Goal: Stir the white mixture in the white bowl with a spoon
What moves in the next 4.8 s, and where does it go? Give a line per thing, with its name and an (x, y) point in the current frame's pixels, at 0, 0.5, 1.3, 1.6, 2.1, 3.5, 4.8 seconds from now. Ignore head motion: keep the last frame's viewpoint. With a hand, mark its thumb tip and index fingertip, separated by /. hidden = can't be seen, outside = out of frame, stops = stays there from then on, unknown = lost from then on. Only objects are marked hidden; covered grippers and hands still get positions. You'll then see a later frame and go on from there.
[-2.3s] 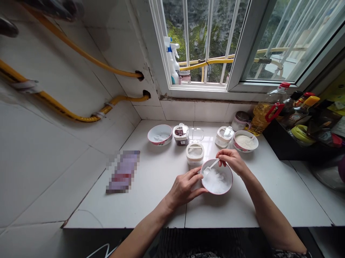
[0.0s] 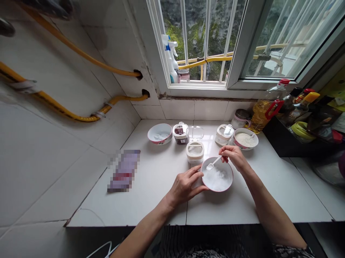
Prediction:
small white plastic spoon: (214, 163) (207, 147) (215, 162) (212, 167) (212, 164) (210, 165) (204, 149)
right hand: (221, 153)/(220, 155) (218, 145)/(216, 146) (222, 153)/(219, 156) (218, 158)/(214, 163) (219, 155)/(217, 158) (216, 159)/(212, 163) (216, 152)/(209, 153)

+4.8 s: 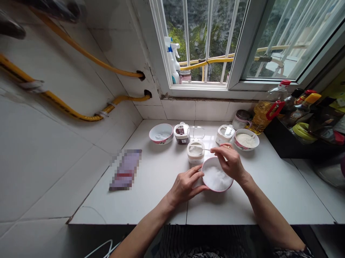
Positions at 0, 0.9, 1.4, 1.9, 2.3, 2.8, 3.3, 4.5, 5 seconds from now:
small white plastic spoon: (204, 149) (217, 161) (212, 164) (211, 164) (214, 163) (208, 147) (214, 159) (213, 154) (206, 149)
right hand: (216, 152)/(210, 153) (225, 152)/(221, 154) (220, 156)/(216, 160) (218, 158)/(215, 161) (222, 154)/(219, 156) (219, 146)/(216, 146) (223, 151)/(218, 154) (221, 148)/(219, 149) (218, 151)/(212, 151)

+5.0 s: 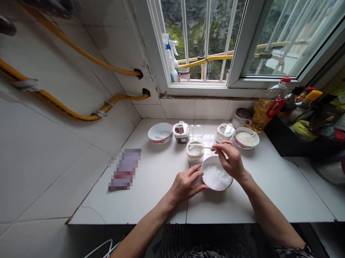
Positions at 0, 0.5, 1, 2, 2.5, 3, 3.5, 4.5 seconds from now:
small white plastic spoon: (205, 148) (210, 164) (213, 162) (211, 151) (209, 166) (214, 162) (205, 146) (211, 162)
right hand: (217, 150)/(211, 150) (216, 157)/(212, 161) (220, 155)/(217, 157) (220, 149)/(215, 150) (216, 160)/(211, 164) (221, 154)/(218, 156) (215, 147)/(211, 147) (216, 157)/(211, 159)

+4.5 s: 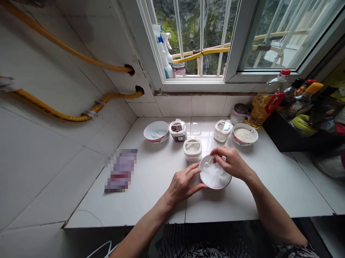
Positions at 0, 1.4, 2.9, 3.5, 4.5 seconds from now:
small white plastic spoon: (209, 161) (215, 168) (215, 166) stops
right hand: (215, 155)/(210, 157) (222, 160)/(216, 165) (222, 158)/(217, 163) (220, 160)/(216, 165) (219, 158)/(216, 161)

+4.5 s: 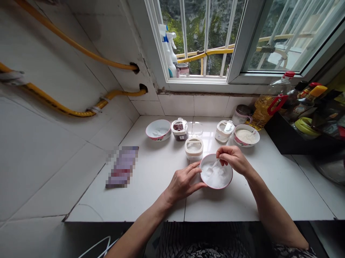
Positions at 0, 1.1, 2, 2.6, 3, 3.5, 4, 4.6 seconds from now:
small white plastic spoon: (215, 165) (213, 164) (212, 159) (203, 145) (213, 159) stops
right hand: (220, 157)/(217, 161) (220, 156)/(217, 159) (221, 150)/(219, 152) (214, 147)/(210, 150) (221, 151)/(218, 155) stops

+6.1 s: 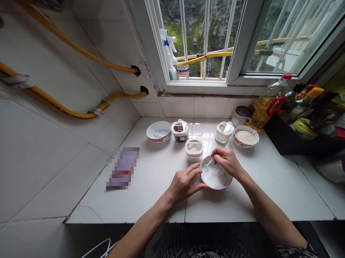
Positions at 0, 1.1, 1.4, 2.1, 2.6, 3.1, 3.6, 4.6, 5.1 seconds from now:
small white plastic spoon: (209, 163) (212, 152) (205, 143) (212, 164) (212, 162) (207, 145) (210, 152) (212, 163) (206, 145)
right hand: (216, 157)/(212, 160) (221, 147)/(219, 147) (215, 144)/(213, 144) (218, 156)/(214, 159) (220, 153)/(218, 156) (218, 144)/(216, 144) (220, 148)/(216, 150) (219, 153)/(217, 155) (217, 144)/(216, 143)

